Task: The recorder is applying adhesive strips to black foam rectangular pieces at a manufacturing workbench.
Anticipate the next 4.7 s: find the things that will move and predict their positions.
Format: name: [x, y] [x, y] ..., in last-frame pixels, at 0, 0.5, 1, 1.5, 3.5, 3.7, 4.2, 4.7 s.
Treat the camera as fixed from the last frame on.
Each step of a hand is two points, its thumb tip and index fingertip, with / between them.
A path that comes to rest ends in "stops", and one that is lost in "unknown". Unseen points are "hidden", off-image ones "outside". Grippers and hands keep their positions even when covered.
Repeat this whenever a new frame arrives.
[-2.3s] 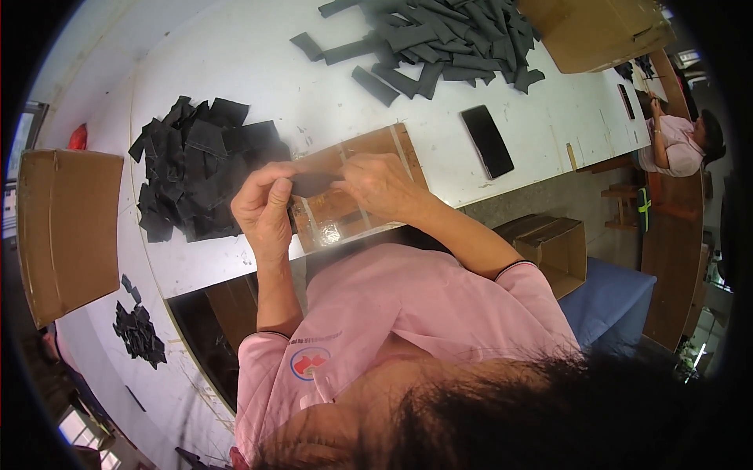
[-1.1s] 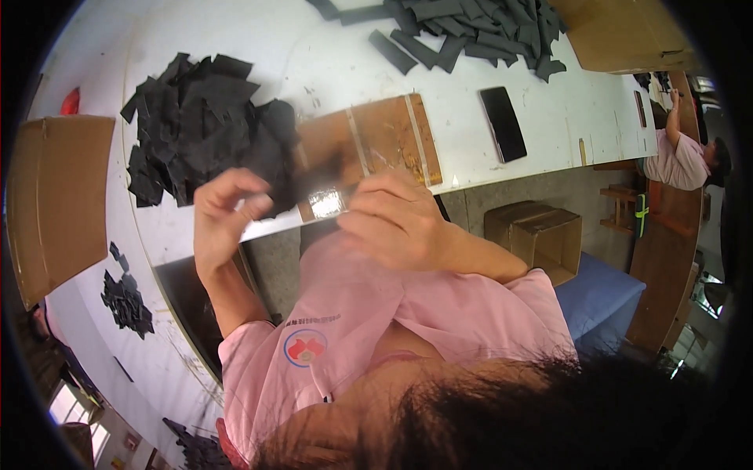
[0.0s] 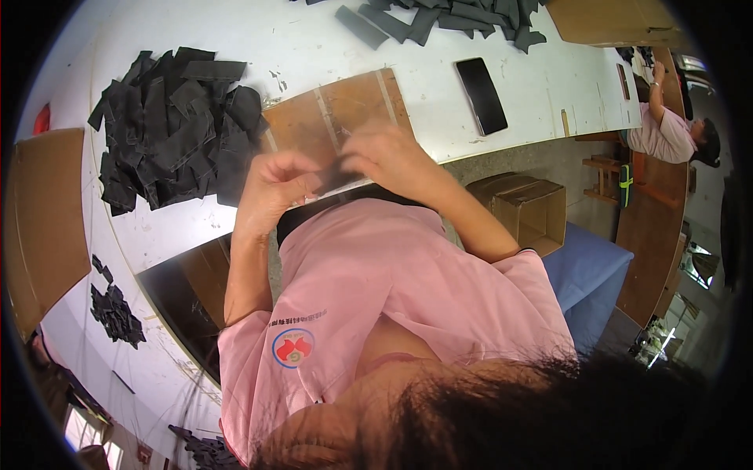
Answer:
black rectangular piece: [337, 176] [333, 161] [322, 147] [324, 175] [294, 131] [330, 126] [281, 130] outside
left hand: [317, 181]/[319, 175] [321, 161]/[321, 157] [312, 166]/[308, 145] [308, 189]/[313, 155] [282, 139]/[282, 129] [333, 131]/[329, 122] [233, 139]/[247, 128] [224, 63]/[201, 80]
right hand: [348, 172]/[350, 165] [332, 165]/[342, 152] [329, 154]/[331, 148] [326, 151]/[328, 162] [308, 145]/[325, 131] [314, 145]/[321, 131] [306, 144]/[330, 133] [368, 12]/[345, 45]

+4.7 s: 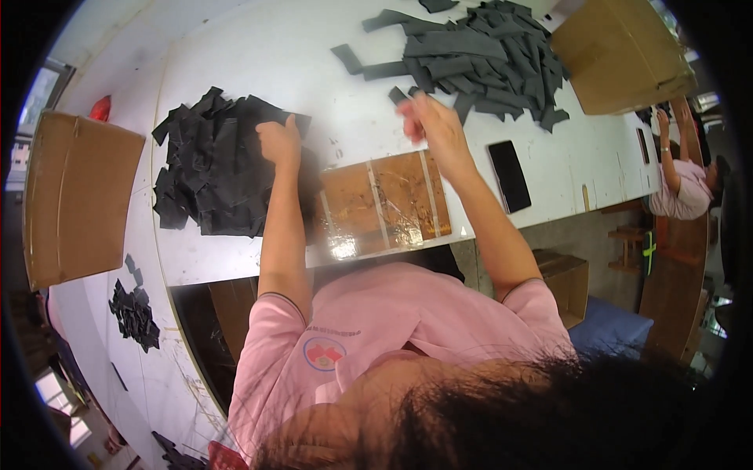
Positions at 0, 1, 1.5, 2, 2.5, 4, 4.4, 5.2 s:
black rectangular piece: [288, 123] [375, 246] [384, 252] [370, 191] [354, 214] [355, 193] [342, 197] [337, 197]
left hand: [288, 119]/[265, 129] [355, 254]/[344, 238] [363, 232]/[364, 230] [356, 215]/[352, 211] [348, 219]/[348, 203] [339, 192]/[333, 167] [336, 208]/[335, 203] [310, 196]/[318, 187]
right hand: [418, 102]/[398, 127] [383, 248]/[391, 248] [391, 248]/[392, 241] [375, 218]/[374, 211] [367, 224]/[372, 232] [368, 179]/[370, 190] [363, 210]/[379, 201] [362, 207]/[379, 200]

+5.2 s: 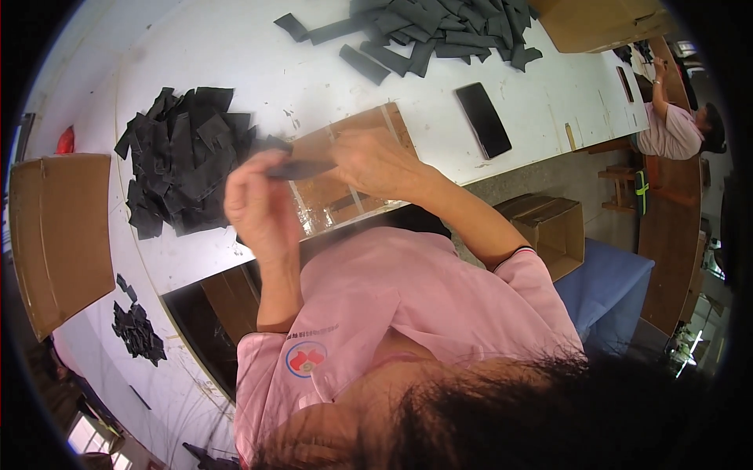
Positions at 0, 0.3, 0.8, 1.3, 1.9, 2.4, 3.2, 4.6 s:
black rectangular piece: [299, 170] [303, 170] [314, 164] [305, 148] [280, 106] stops
black rectangular piece: hidden hidden hidden hidden [260, 172] [296, 197] [347, 183] [325, 199]
left hand: [259, 177]/[267, 165] [271, 182]/[275, 169] [299, 163]/[305, 154] [254, 179]/[248, 164] [268, 179]/[259, 183] [284, 189]/[271, 182] [334, 223]/[330, 212] [320, 196]/[314, 192]
right hand: [323, 176]/[342, 165] [323, 180]/[335, 169] [324, 179]/[341, 167] [321, 176]/[335, 165] [330, 204]/[339, 203] [295, 229]/[295, 216] [351, 192]/[341, 207] [337, 198]/[336, 193]

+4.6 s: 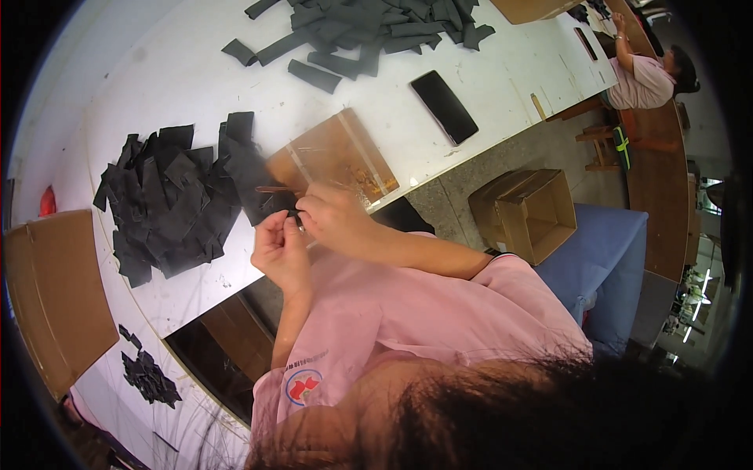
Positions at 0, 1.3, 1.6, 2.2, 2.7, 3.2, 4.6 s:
black rectangular piece: [295, 219] [279, 217] [270, 223] [280, 181] [255, 197] [283, 173] [318, 31]
left hand: [290, 217]/[284, 214] [274, 227]/[263, 221] [249, 232]/[238, 194] [275, 191]/[269, 167] [259, 206]/[255, 197] [304, 180]/[294, 171] [234, 125]/[220, 122]
right hand: [307, 215]/[304, 211] [288, 214]/[295, 213] [267, 194]/[279, 195] [277, 170]/[293, 183] [280, 203]/[293, 183] [292, 193]/[303, 187] [295, 84]/[285, 131]

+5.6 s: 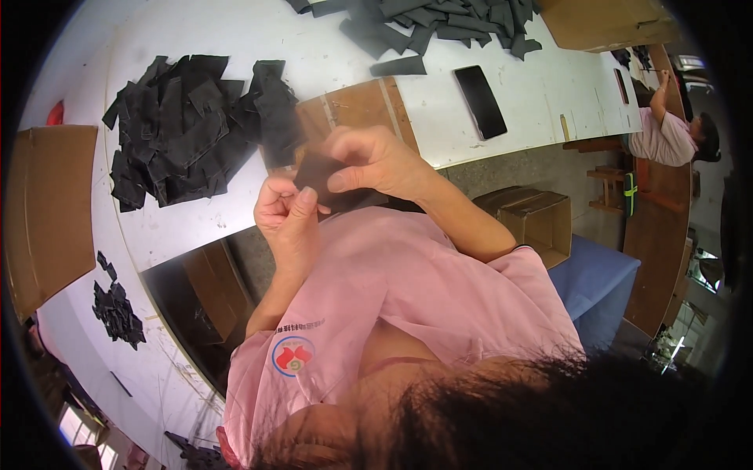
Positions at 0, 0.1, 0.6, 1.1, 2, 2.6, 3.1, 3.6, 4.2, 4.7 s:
black rectangular piece: [326, 180] [327, 175] [338, 176] [322, 136] [318, 111] [323, 124] [331, 154] [319, 153] [293, 128] [311, 132]
left hand: [306, 189]/[297, 189] [304, 183]/[298, 176] [317, 165]/[319, 164] [313, 151]/[310, 146] [308, 154]/[301, 139] [298, 155]/[290, 138] [318, 179]/[316, 144] [309, 153]/[303, 139] [266, 125]/[301, 87] [297, 142]/[305, 113]
right hand: [330, 184]/[327, 167] [335, 179]/[337, 169] [345, 175]/[346, 167] [332, 145]/[331, 143] [334, 142]/[338, 137] [320, 157]/[323, 168] [335, 158]/[340, 156] [327, 144]/[335, 142] [311, 109]/[318, 122] [309, 117]/[316, 129]

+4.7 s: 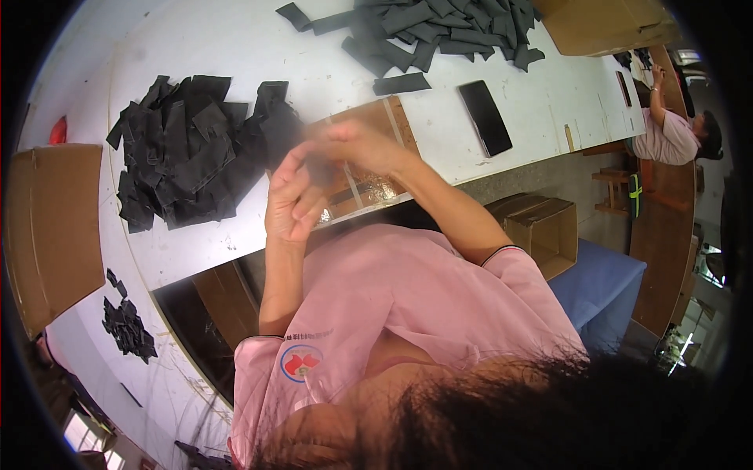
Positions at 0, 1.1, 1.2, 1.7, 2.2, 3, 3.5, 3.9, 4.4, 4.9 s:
black rectangular piece: [318, 166] [322, 152] [316, 147] [326, 154] [296, 161] [394, 12] hidden hidden hidden hidden
black rectangular piece: hidden hidden hidden hidden hidden [271, 125] [280, 123] [278, 120] [264, 111] [327, 198]
left hand: [304, 173]/[311, 142] [340, 158]/[330, 150] [342, 159]/[335, 151] [327, 160]/[324, 141] [257, 176]/[263, 160] [270, 107]/[259, 108] [279, 109]/[271, 113] [277, 108]/[267, 111] [246, 102]/[243, 105] [319, 194]/[311, 180]
right hand: [315, 145]/[322, 157] [327, 168]/[340, 159] [325, 164]/[335, 156] [329, 163]/[339, 155] [328, 168]/[341, 157] [378, 63]/[360, 88] [364, 145]/[359, 168] [362, 159]/[363, 178] [358, 172]/[363, 184] [324, 215]/[325, 189]

